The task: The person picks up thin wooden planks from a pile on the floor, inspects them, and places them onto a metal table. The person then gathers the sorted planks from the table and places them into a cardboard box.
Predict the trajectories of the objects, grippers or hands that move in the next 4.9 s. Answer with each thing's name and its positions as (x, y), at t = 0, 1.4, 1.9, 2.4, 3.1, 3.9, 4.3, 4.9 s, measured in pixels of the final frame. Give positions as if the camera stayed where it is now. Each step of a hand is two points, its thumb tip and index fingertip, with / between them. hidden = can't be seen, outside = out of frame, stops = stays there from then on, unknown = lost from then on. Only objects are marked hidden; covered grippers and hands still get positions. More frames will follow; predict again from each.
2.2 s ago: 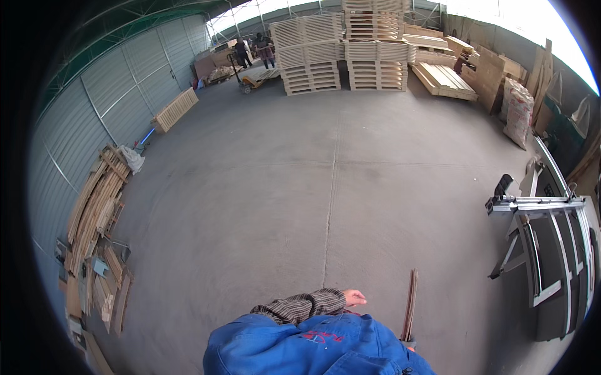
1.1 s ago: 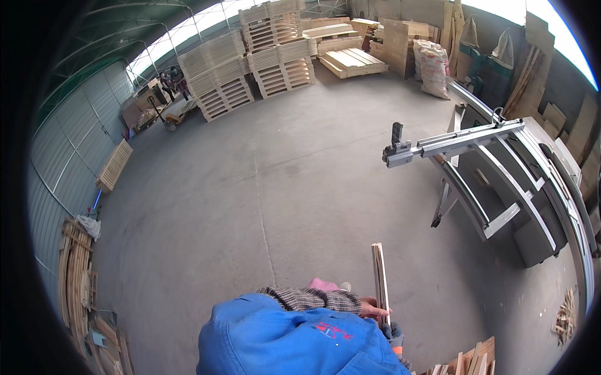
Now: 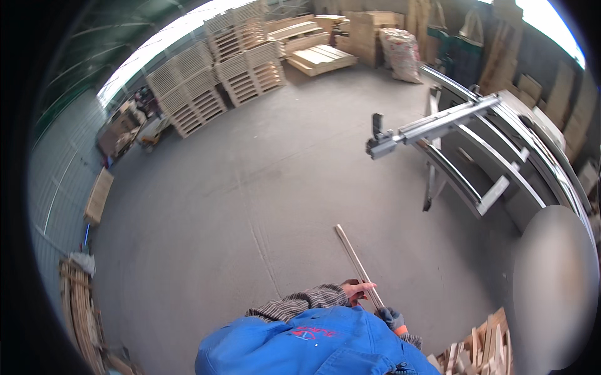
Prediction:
bundle of narrow wooden sticks: (362, 274) (357, 286) (326, 296) (355, 315) (442, 328) (511, 319) (538, 308) (587, 270)
left hand: (369, 284)/(374, 286) (175, 179)/(160, 174) (204, 213)/(200, 205) (292, 300)/(296, 291) (352, 293)/(350, 287) (467, 247)/(464, 246) (514, 239)/(511, 239) (522, 243)/(519, 242)
right hand: (381, 309)/(377, 313) (359, 318)/(367, 319) (325, 331)/(337, 331) (343, 343)/(355, 342) (414, 354)/(420, 358) (491, 332)/(486, 344) (524, 314)/(519, 322) (580, 274)/(580, 279)

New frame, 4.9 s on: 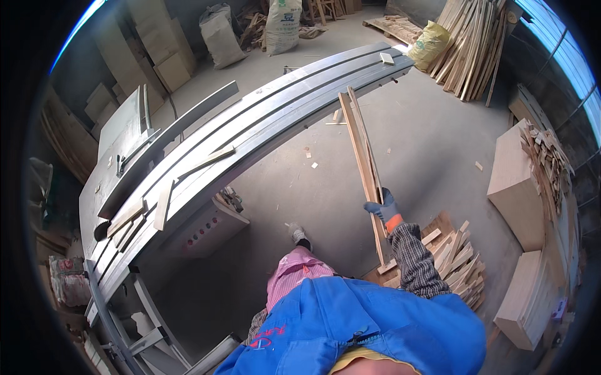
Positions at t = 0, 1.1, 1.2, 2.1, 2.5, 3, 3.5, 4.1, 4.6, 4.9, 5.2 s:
bundle of narrow wooden sticks: (365, 169) (335, 39) (326, 47) hidden hidden hidden hidden hidden hidden hidden hidden
left hand: (272, 315)/(269, 314) (269, 205)/(266, 210) (277, 201)/(274, 207) (275, 183)/(262, 177) (284, 235)/(270, 238) (269, 269)/(253, 274) (288, 294)/(296, 295) (338, 315)/(340, 317) (343, 310)/(347, 317) (309, 303)/(308, 312) (301, 286)/(304, 292)
right hand: (365, 205)/(373, 192) (337, 45)/(345, 52) (328, 52)/(340, 57) (269, 166)/(267, 171) (270, 231)/(275, 232) (255, 269)/(257, 273) (278, 293)/(281, 296) (327, 312)/(327, 312) (335, 307)/(336, 306) (316, 305)/(317, 305) (309, 292)/(311, 292)

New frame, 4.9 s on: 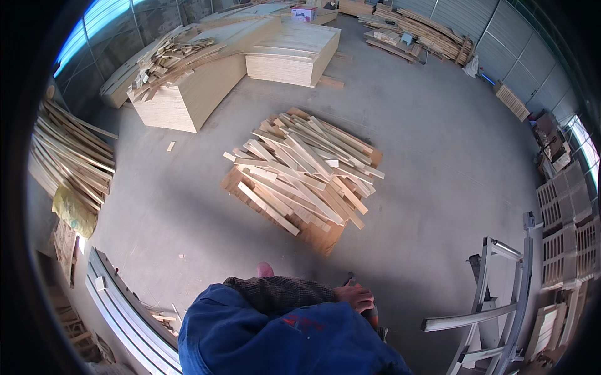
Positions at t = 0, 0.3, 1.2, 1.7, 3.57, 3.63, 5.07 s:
long thin wooden plank with splintered end: hidden hidden (203, 61) (203, 61) (203, 61) (203, 61) (186, 84)
left hand: (362, 311)/(370, 307) (350, 318)/(354, 311) (210, 251)/(228, 248) (194, 236)/(201, 230) (145, 113)/(144, 112) (147, 112)/(146, 112) (159, 107)/(162, 107)
right hand: (360, 301)/(359, 299) (352, 313)/(351, 312) (229, 277)/(232, 279) (174, 234)/(178, 235) (136, 126)/(136, 127) (137, 123)/(137, 124) (161, 108)/(163, 110)

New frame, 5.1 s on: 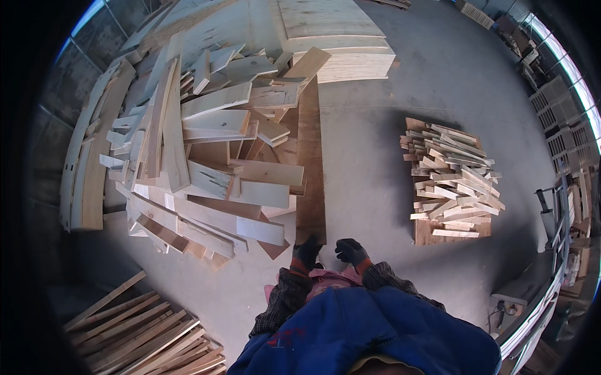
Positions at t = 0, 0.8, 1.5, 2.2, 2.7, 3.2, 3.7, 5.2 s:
long thin wooden plank with splintered end: (311, 164) (448, 200) (492, 234) (527, 272) (487, 372) outside outside outside
left hand: (317, 245)/(317, 239) (430, 282)/(432, 274) (506, 232)/(501, 239) (523, 288)/(533, 278) (503, 333)/(504, 336) (468, 363)/(461, 364) outside outside
right hand: (340, 246)/(337, 243) (444, 259)/(447, 251) (466, 318)/(472, 312) (482, 320)/(480, 328) (496, 362)/(492, 366) outside outside outside

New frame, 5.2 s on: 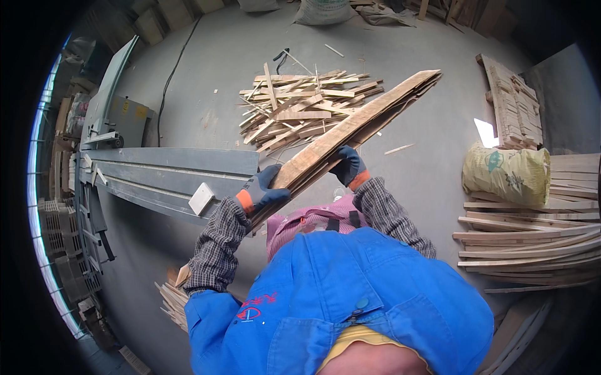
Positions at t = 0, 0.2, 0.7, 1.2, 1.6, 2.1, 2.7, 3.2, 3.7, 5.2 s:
long thin wooden plank with splintered end: (333, 145) (334, 147) (283, 126) (277, 99) (247, 136) (259, 118) (257, 131) (257, 119) (239, 115) (222, 129)
thin wooden veneer strip: hidden hidden hidden hidden hidden hidden (199, 148) (150, 196) (157, 173) (154, 162)
left hand: (290, 195)/(282, 169) (302, 190)/(288, 159) (303, 140)/(296, 102) (222, 142)/(193, 125) (239, 165)/(219, 131) (254, 171)/(246, 164) (212, 200)/(215, 198) (184, 249)/(184, 245) (181, 212)/(177, 213) (152, 149)/(153, 153)
right hand: (341, 152)/(332, 147) (356, 154)/(342, 152) (357, 129)/(351, 127) (337, 98)/(331, 98) (298, 104)/(294, 108) (258, 116)/(260, 125) (250, 131)/(252, 137) (254, 121)/(256, 125) (244, 132)/(239, 138) (231, 161)/(224, 156)

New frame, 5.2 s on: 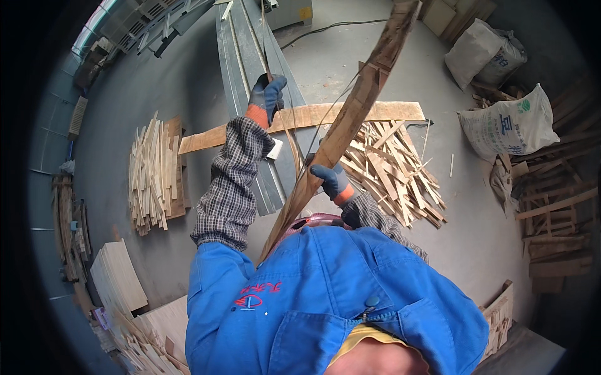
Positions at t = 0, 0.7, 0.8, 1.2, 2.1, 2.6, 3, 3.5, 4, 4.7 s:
long thin wooden plank with splintered end: (340, 139) (313, 142) (301, 142) (340, 143) (381, 164) (371, 171) (385, 184) (397, 177) (381, 173) (400, 168)
thin wooden veneer strip: (272, 86) (189, 125) (190, 129) (155, 163) (137, 160) (291, 103) (298, 135) (305, 145) (301, 147) (301, 147)
left hand: (284, 77)/(280, 79) (179, 83)/(189, 78) (180, 85)/(190, 81) (74, 131)/(76, 135) (96, 95)/(103, 88) (304, 108)/(298, 94) (318, 141)/(313, 122) (346, 132)/(340, 118) (324, 166)/(327, 161) (320, 177)/(328, 172)
right hand: (315, 169)/(315, 153) (300, 163)/(293, 147) (285, 166)/(279, 151) (361, 112)/(346, 108) (439, 135)/(421, 128) (454, 160)/(431, 159) (458, 178)/(439, 177) (452, 165)/(435, 163) (457, 161)/(439, 149) (445, 174)/(432, 170)

